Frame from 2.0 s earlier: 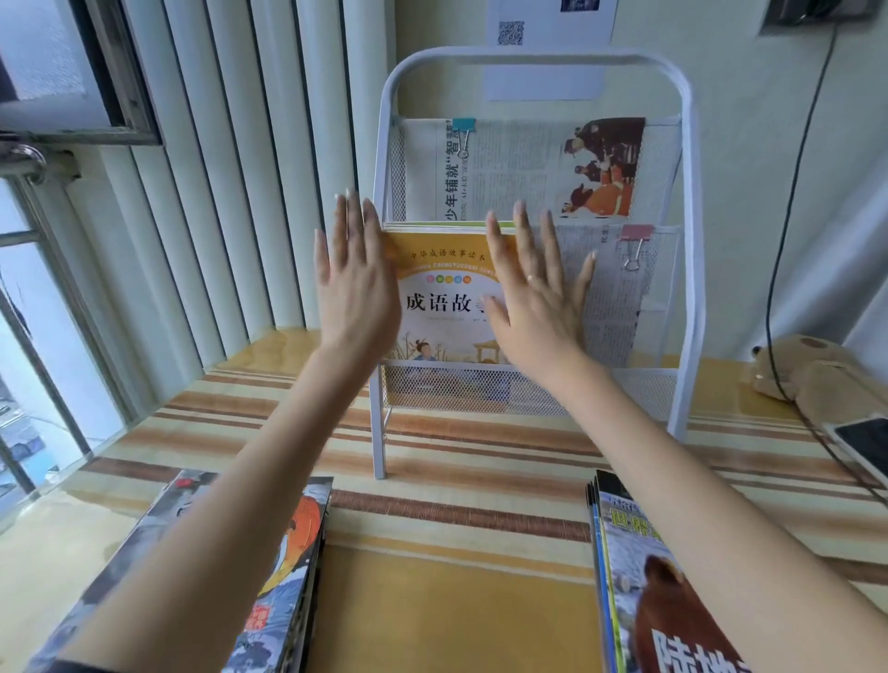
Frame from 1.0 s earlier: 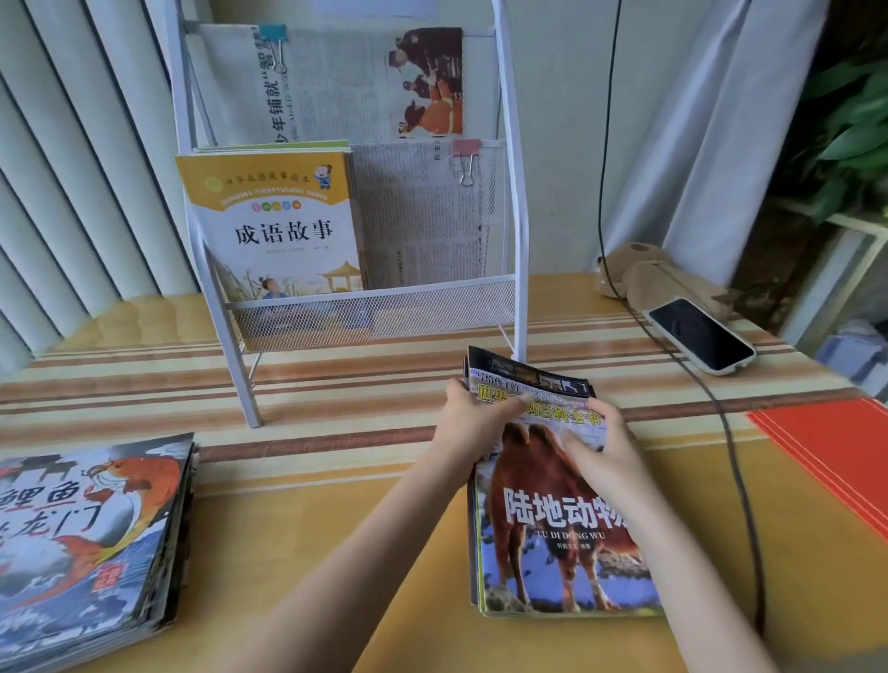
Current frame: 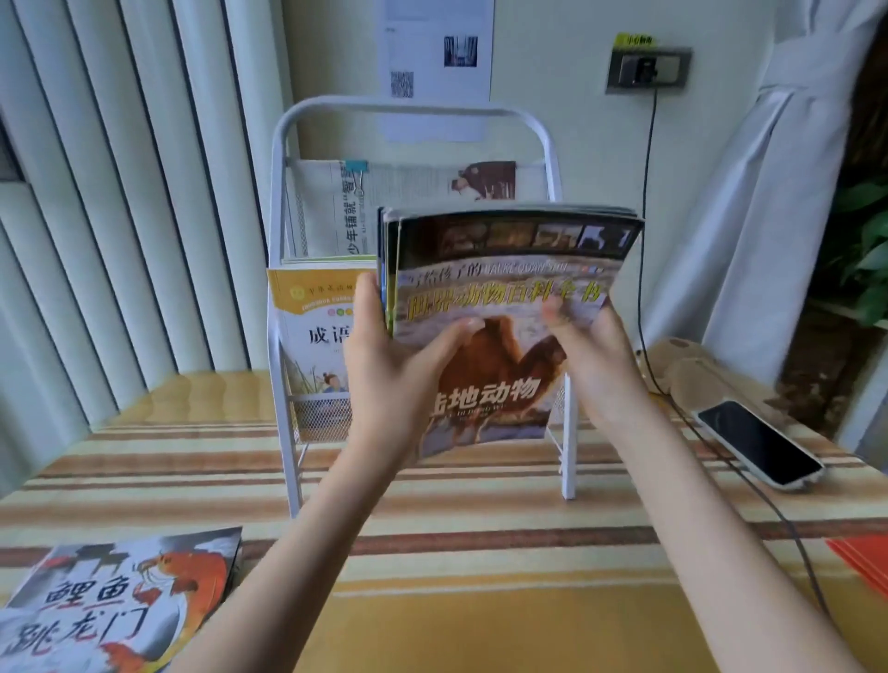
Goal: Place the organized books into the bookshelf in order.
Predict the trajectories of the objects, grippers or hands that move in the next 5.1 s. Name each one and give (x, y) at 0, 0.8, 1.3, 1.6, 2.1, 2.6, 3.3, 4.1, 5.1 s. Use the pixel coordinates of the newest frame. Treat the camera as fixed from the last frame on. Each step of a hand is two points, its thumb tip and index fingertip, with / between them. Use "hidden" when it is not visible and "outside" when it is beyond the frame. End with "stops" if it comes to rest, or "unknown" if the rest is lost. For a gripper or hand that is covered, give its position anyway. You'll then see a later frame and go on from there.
stack of animal books with camel cover: (493, 340) (494, 295) (494, 330) (493, 333) (561, 379) stops
stack of picture books with orange carp cover: (118, 617) (118, 617) (118, 617) (118, 617) (118, 617) (118, 617) (118, 617) (74, 670) outside
white metal mesh book rack: (361, 257) (361, 257) (361, 257) (361, 257) (424, 297) (446, 300) (472, 344) stops
left hand: (472, 318)/(408, 286) (472, 294)/(399, 224) (458, 259)/(426, 227) (443, 259)/(418, 213) (271, 331)/(270, 370) (272, 348)/(293, 382) (212, 416)/(187, 425) outside (27, 603)/outside
right hand: (535, 296)/(530, 286) (522, 263)/(549, 243) (492, 236)/(496, 196) (482, 248)/(491, 219) (557, 316)/(569, 361) (599, 329)/(608, 383) (522, 428)/(523, 424) (180, 611)/(202, 629) (55, 597)/(61, 575)

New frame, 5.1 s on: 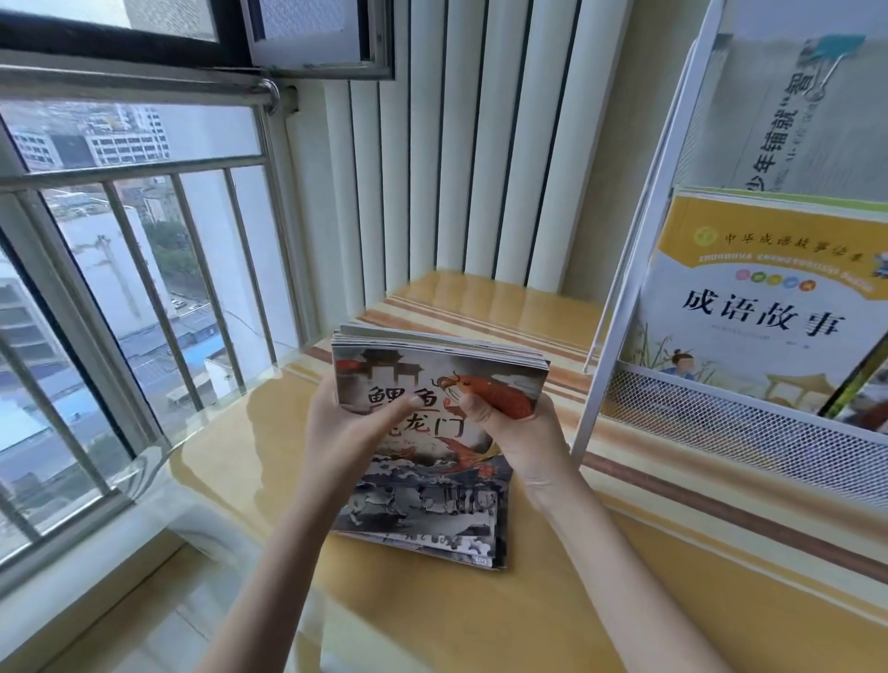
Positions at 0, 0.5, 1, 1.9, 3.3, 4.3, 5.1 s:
stack of picture books with orange carp cover: (433, 423) (570, 163) outside (842, 157) (789, 153) stops
stack of picture books with robed scholar cover: (423, 520) (423, 520) (423, 520) (423, 520) (423, 520) (419, 475) (422, 441)
left hand: (434, 401)/(400, 365) (539, 123)/(498, 92) outside (787, 187)/(814, 92) (560, 166)/(620, 124) (414, 411)/(391, 423) (405, 414)/(376, 388)
right hand: (461, 405)/(459, 391) (610, 128)/(653, 87) outside (879, 180)/outside outside/(843, 102) (454, 455)/(490, 400) (438, 434)/(449, 409)

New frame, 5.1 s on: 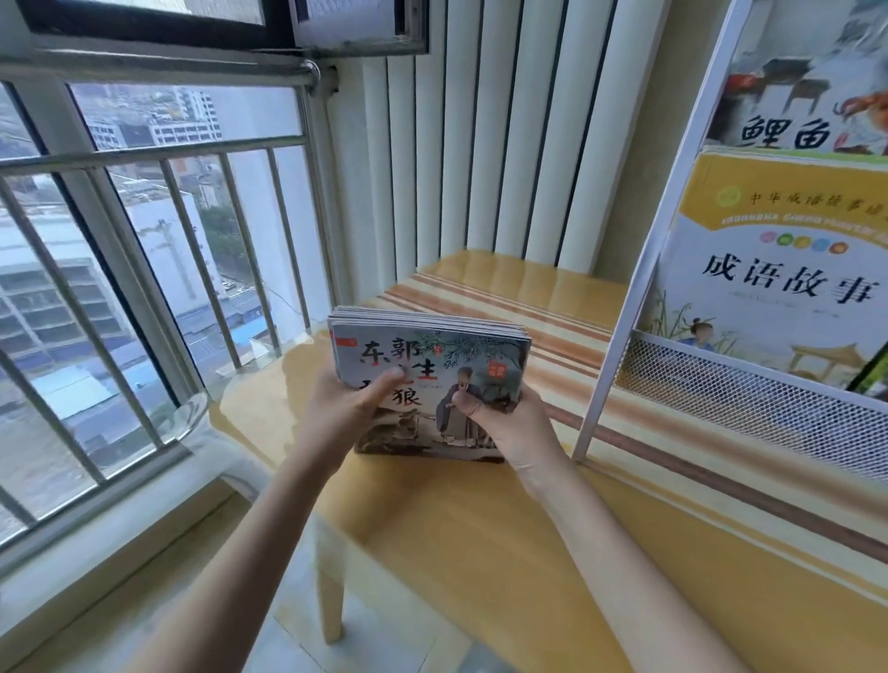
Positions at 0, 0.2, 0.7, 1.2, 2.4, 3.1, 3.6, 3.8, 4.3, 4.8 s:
stack of picture books with orange carp cover: (805, 114) (805, 114) (805, 114) (805, 114) (805, 114) (805, 87) (808, 89) (802, 90) (787, 90) (769, 98)
stack of picture books with robed scholar cover: (427, 389) (455, 369) outside outside outside outside outside outside outside outside
left hand: (418, 372)/(393, 348) (440, 342)/(408, 320) outside outside outside outside outside outside outside outside
right hand: (449, 393)/(462, 371) (479, 374)/(492, 349) outside outside outside outside outside outside outside outside

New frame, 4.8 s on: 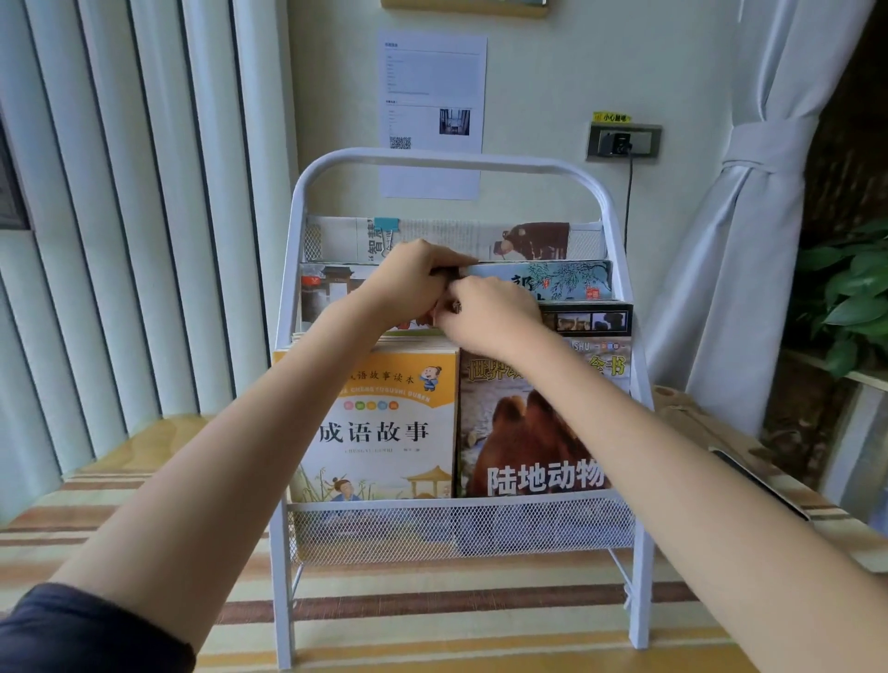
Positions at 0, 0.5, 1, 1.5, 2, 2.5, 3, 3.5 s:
stack of picture books with orange carp cover: (333, 291) (399, 302) (391, 305) (391, 305) (379, 301) stops
stack of picture books with robed scholar cover: (548, 283) (568, 281) (570, 281) (568, 283) (537, 286) stops
left hand: (440, 267)/(476, 259) (388, 251)/(419, 254) (407, 275)/(417, 261) (371, 311)/(402, 254) (328, 309)/(341, 344) (294, 316)/(329, 309) (343, 319)/(346, 348) (278, 392)/(280, 417)
right hand: (433, 308)/(444, 315) (442, 266)/(462, 262) (453, 258)/(454, 266) (453, 268)/(452, 260) (371, 330)/(376, 347) (420, 315)/(412, 300) (400, 317)/(410, 349) (640, 380)/(640, 403)

